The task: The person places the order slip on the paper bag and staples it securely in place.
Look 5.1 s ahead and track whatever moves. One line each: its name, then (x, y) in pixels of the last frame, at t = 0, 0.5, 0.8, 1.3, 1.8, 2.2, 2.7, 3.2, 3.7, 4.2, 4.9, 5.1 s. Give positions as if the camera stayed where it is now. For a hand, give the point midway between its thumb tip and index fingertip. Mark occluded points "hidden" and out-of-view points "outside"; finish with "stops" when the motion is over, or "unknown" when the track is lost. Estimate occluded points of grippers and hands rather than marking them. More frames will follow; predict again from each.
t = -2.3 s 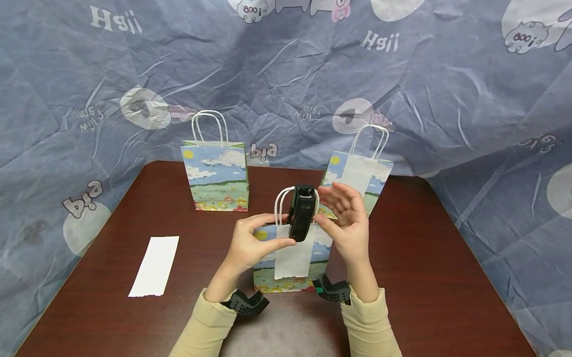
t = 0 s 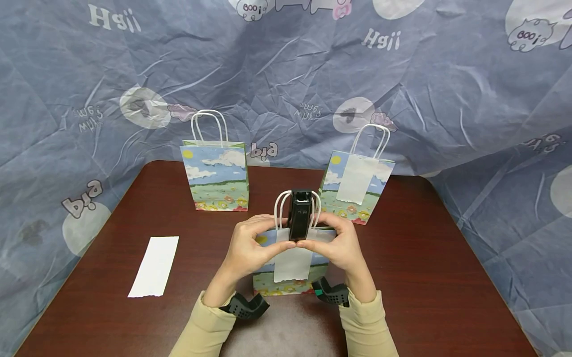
black stapler: (300, 215) (300, 216) (301, 218) (310, 212) (320, 209) (327, 203) (329, 201) (330, 198) (333, 196) (339, 200) (349, 216) (350, 222)
landscape-print paper bag: (291, 261) (289, 261) (291, 260) (292, 259) (291, 254) (291, 248) (292, 234) (291, 233) (290, 231) (288, 227) (288, 213) (288, 211)
white paper order slip: (293, 257) (291, 258) (292, 256) (294, 253) (293, 248) (293, 240) (292, 226) (294, 227) (294, 222) (294, 218) (291, 206) (290, 204)
left hand: (297, 233) (296, 235) (296, 235) (293, 225) (288, 221) (284, 215) (280, 209) (297, 219) (323, 240) (313, 238) (307, 235) (306, 234)
right hand: (306, 234) (305, 235) (307, 233) (313, 224) (320, 218) (322, 213) (325, 211) (340, 206) (350, 205) (354, 208) (362, 224) (363, 230)

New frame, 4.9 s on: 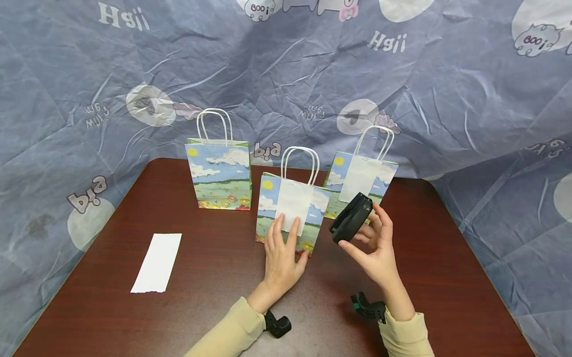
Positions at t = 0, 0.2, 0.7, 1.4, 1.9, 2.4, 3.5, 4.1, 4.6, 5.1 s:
black stapler: (352, 217) (353, 223) (351, 241) (350, 255) (351, 258) stops
landscape-print paper bag: (291, 213) (292, 210) (290, 202) (290, 193) (292, 189) (293, 184) (293, 177) stops
white paper order slip: (294, 206) (293, 203) (291, 195) (291, 189) (294, 182) (294, 178) (293, 169) stops
left hand: (309, 235) (308, 234) (306, 226) (298, 210) (293, 204) (291, 199) (287, 192) (286, 203) (281, 217) (276, 228)
right hand: (365, 224) (367, 231) (364, 245) (363, 257) (365, 258) (365, 259) (366, 259) (365, 256) (359, 248) (343, 239)

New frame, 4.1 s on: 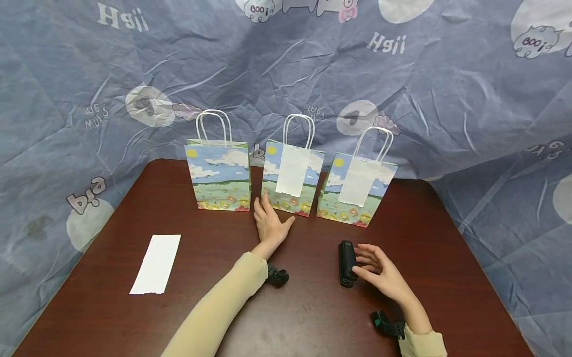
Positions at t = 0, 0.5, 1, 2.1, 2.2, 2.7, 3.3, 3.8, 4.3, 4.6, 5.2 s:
left hand: (285, 203) (281, 218) (275, 229) (252, 241) (249, 241) (214, 239) (179, 241) (166, 245) (169, 249) stops
right hand: (365, 257) (358, 249) (342, 240) (303, 230) (300, 230) (296, 228) (283, 225) (274, 219) (266, 213) (261, 211) (256, 204)

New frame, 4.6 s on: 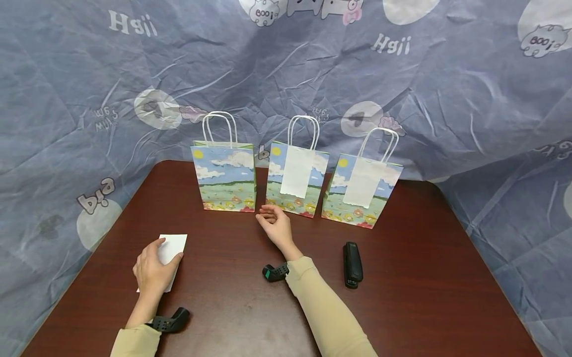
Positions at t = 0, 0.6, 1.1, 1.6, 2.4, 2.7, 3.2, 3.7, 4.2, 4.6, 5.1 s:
landscape-print paper bag: (225, 178) (225, 178) (225, 178) (225, 177) (225, 178) (226, 180) (228, 187) (234, 195) (239, 203) (246, 212) (260, 220)
white paper order slip: (163, 263) (163, 262) (163, 262) (166, 261) (171, 263) (180, 270) (188, 270) (209, 263) (228, 257) (240, 251) (259, 252)
left hand: (178, 248) (176, 247) (175, 246) (176, 245) (184, 249) (185, 248) (187, 242) (201, 242) (224, 237) (239, 232) (257, 232)
right hand: (266, 211) (261, 205) (258, 203) (258, 203) (257, 204) (258, 206) (263, 212) (268, 220) (275, 228) (282, 237) (295, 246)

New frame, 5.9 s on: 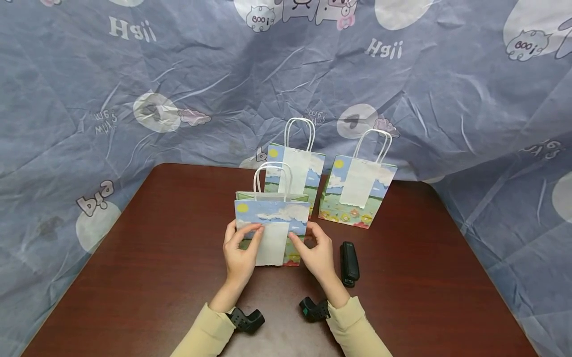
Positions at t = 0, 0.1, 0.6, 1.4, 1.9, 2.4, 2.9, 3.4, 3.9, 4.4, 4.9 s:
landscape-print paper bag: (272, 231) (273, 232) (283, 238) (289, 242) (289, 245) stops
white paper order slip: (272, 244) (273, 244) (282, 237) (291, 237) stops
left hand: (268, 229) (269, 228) (278, 222) (287, 218) (274, 213) (271, 208) (273, 210) (277, 216) stops
right hand: (300, 231) (300, 227) (313, 219) (319, 217) (319, 221) (318, 222) (318, 213) (318, 218) (318, 220) (320, 220) (332, 220)

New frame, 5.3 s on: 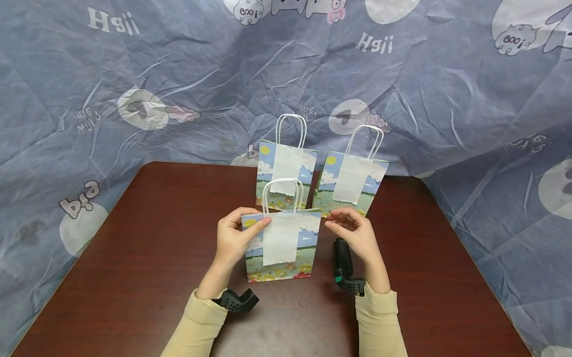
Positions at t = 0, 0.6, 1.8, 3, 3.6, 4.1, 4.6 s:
black stapler: (343, 260) (343, 260) (342, 252) (338, 246) (338, 244) (340, 240) (339, 237)
right hand: (336, 220) (340, 229) (336, 230) (340, 234) (340, 238) (339, 237) (345, 233)

